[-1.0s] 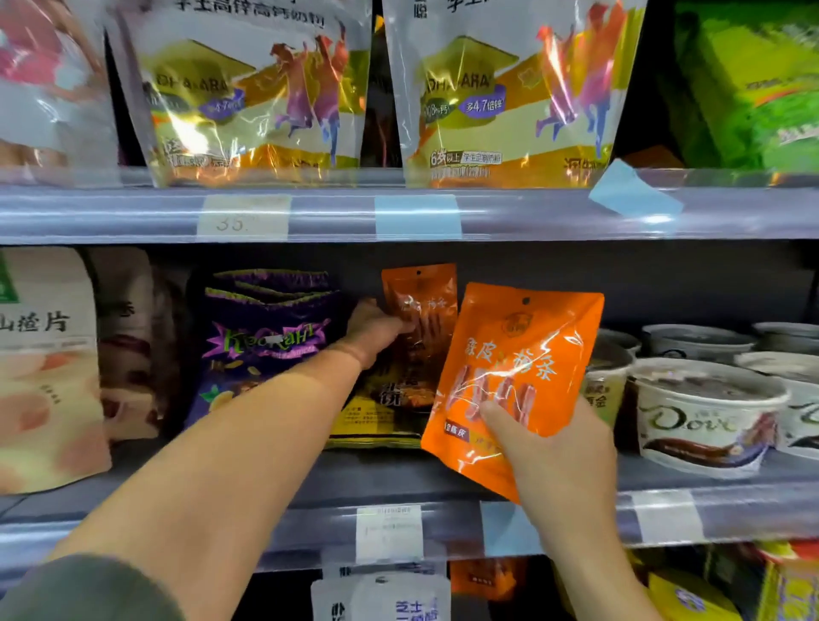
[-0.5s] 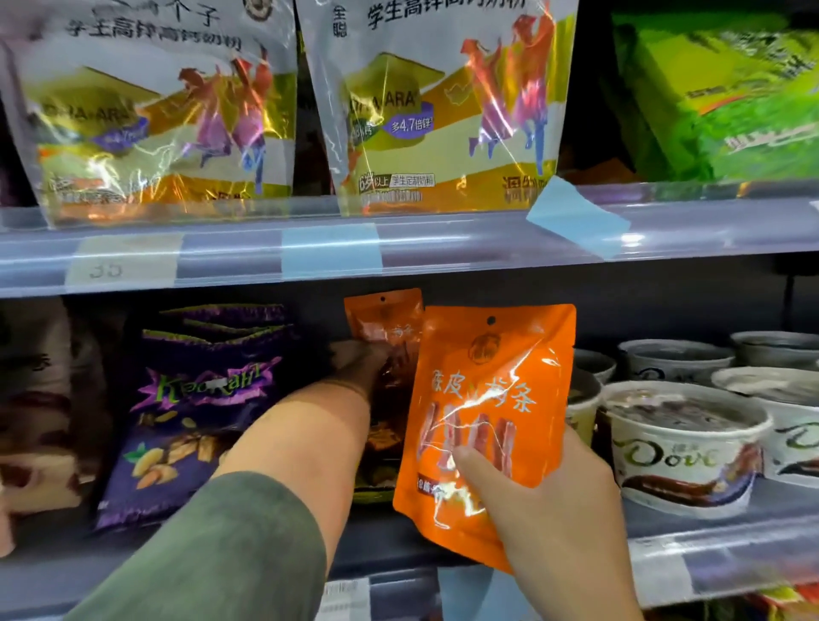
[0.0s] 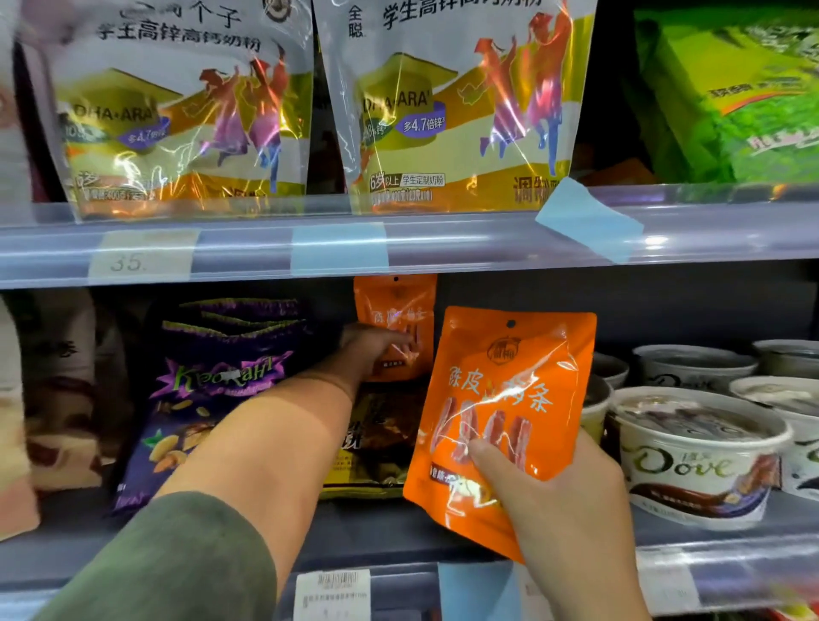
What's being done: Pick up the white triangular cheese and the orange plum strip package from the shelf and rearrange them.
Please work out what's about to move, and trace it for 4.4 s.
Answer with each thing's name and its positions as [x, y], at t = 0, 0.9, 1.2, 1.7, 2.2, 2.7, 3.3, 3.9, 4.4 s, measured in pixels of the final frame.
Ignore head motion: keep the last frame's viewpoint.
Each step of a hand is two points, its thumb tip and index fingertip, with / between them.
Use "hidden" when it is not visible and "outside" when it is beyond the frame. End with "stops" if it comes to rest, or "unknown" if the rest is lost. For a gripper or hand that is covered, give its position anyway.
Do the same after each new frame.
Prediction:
orange plum strip pouch: [502, 423] [499, 555] outside outside outside outside [480, 578] stops
orange plum strip pouch: [395, 327] [238, 473] outside outside outside outside outside outside outside
left hand: [421, 338]/[396, 336] [259, 516]/[256, 449] outside outside outside outside outside outside outside
right hand: [462, 465]/[515, 450] [474, 582]/[498, 530] outside outside outside outside/[492, 618] outside outside outside

